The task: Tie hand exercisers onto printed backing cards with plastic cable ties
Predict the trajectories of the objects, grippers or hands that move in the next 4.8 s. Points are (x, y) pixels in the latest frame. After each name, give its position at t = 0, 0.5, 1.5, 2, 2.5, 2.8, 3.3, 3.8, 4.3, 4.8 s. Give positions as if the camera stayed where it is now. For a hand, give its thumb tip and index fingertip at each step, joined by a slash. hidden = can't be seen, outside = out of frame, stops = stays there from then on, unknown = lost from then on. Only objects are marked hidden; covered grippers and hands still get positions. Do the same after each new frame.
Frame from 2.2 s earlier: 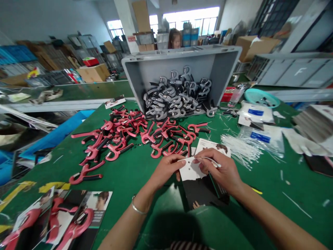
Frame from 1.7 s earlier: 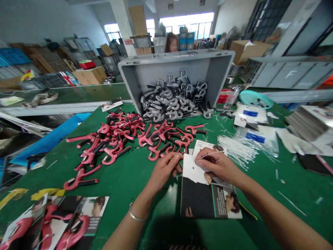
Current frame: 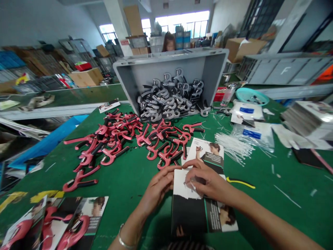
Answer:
printed backing card: (202, 203) (201, 202) (203, 177) (212, 183) stops
pink hand exerciser: (182, 141) (182, 141) (181, 137) (200, 144) (201, 171) (203, 174) (205, 174) (206, 174) (205, 174) (202, 176)
white cable tie: (187, 184) (189, 187) (198, 189) (208, 191) stops
left hand: (175, 175)/(180, 170) (183, 175)/(181, 170) (189, 187)/(186, 181) (171, 161)/(171, 155) (185, 171)/(185, 164) (186, 163)/(189, 162) (202, 166)/(204, 166) (200, 167)/(203, 167) (201, 167)/(203, 168) (198, 159)/(199, 162)
right hand: (189, 185)/(187, 185) (190, 184)/(188, 185) (182, 142)/(184, 140) (203, 142)/(209, 144) (206, 171)/(209, 173) (210, 177)/(212, 173) (203, 172)/(204, 174) (203, 174)/(202, 176) (204, 172)/(205, 176) (205, 169)/(201, 164)

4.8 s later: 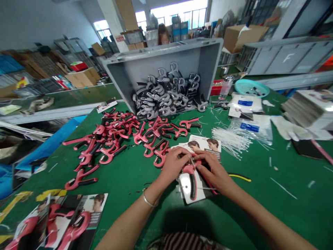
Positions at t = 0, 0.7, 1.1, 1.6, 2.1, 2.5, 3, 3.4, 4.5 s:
printed backing card: (197, 181) (191, 173) (190, 161) stops
pink hand exerciser: (194, 171) (193, 163) (192, 162) (194, 164) (195, 156) stops
white cable tie: (200, 188) (194, 177) (188, 177) (190, 180) (195, 172) (191, 170) (191, 165) stops
left hand: (191, 154)/(191, 157) (194, 187)/(183, 170) (181, 179)/(183, 177) (186, 179)/(189, 179) (187, 170)/(189, 173) (188, 168)/(190, 170) (189, 167)/(192, 168) (190, 168)/(191, 169) (191, 170)/(190, 173)
right hand: (197, 163)/(194, 159) (198, 175)/(197, 175) (197, 180)/(196, 181) (200, 189)/(197, 190) (204, 173)/(199, 173) (199, 175)/(196, 177) (195, 165)/(190, 161) (198, 168)/(198, 170) (194, 170)/(194, 171)

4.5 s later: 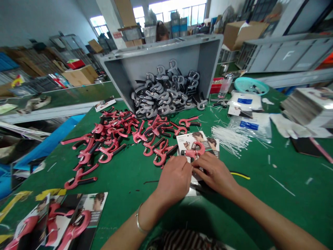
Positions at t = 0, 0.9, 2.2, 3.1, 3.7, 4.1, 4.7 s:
printed backing card: (194, 156) (180, 161) (190, 165) (166, 138) (172, 150) (144, 170) (82, 212)
pink hand exerciser: (196, 153) (178, 157) (192, 161) (168, 140) (177, 146) hidden hidden
yellow-handled cutting pliers: (238, 176) (228, 180) (212, 166) (200, 175) (200, 172) (215, 177) (237, 184)
white cable tie: (192, 165) (167, 166) (187, 168) hidden hidden hidden hidden
left hand: (191, 169)/(190, 172) (162, 160)/(162, 157) (185, 169)/(182, 158) (174, 152)/(169, 145) (178, 157)/(175, 152) unknown
right hand: (194, 169)/(193, 170) (231, 195)/(231, 169) (224, 170)/(208, 152) (204, 182)/(200, 163) (203, 179)/(198, 169) unknown

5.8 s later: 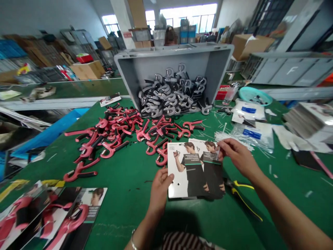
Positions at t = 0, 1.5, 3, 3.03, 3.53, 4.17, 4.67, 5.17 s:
printed backing card: (186, 170) (176, 168) (190, 177) (189, 178) (190, 174) (190, 177) (189, 175) (188, 170)
white cable tie: (216, 144) (191, 164) (190, 164) (190, 164) (191, 163) (191, 163) (190, 165) (186, 165)
right hand: (220, 143)/(219, 147) (183, 164)/(180, 164) (192, 163)/(190, 164) (191, 164)/(189, 165) (192, 165)/(189, 165) (192, 165)/(189, 166) (193, 165)/(185, 168) (189, 165)/(189, 168)

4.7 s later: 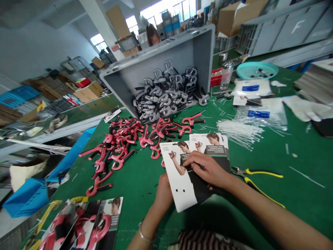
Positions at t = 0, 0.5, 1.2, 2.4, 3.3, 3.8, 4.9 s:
printed backing card: (186, 175) (182, 171) (210, 161) (214, 159) (215, 159) (210, 162) (192, 178)
white cable tie: hidden hidden hidden (238, 136) (228, 148) (213, 149) (209, 158)
left hand: (180, 180)/(180, 187) (171, 168)/(170, 163) (203, 164)/(200, 159) (206, 164)/(200, 160) (198, 165)/(205, 155) (202, 162)/(204, 163) (179, 158)/(180, 159)
right hand: (192, 164)/(184, 168) (188, 164)/(189, 166) (241, 142)/(241, 143) (240, 138)/(238, 139) (236, 149)/(236, 152) (210, 155)/(209, 158) (201, 155)/(196, 153)

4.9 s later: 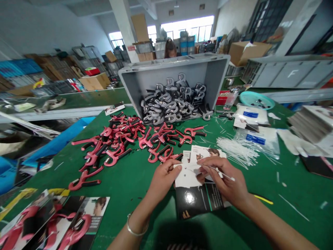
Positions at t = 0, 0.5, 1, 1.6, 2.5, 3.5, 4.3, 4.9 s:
printed backing card: (197, 189) (202, 192) (207, 196) (206, 206) (204, 219) (205, 185) stops
pink hand exerciser: (168, 157) (168, 157) (168, 157) (168, 157) (168, 157) (188, 136) (200, 175) (203, 176)
white cable tie: (219, 172) (205, 159) (203, 162) (200, 168) (189, 195) (206, 197) stops
left hand: (184, 167)/(184, 168) (183, 159)/(187, 164) (183, 181)/(185, 185) (189, 182)/(194, 181) (183, 183)/(184, 186) (168, 172)/(163, 159) (190, 163)/(195, 159) (203, 171)/(205, 173)
right hand: (207, 168)/(202, 165) (193, 165)/(193, 167) (200, 164)/(200, 166) (196, 171)/(196, 173) (203, 189)/(202, 189) (194, 145)/(191, 147) (211, 187)/(207, 186) (206, 173)/(205, 177)

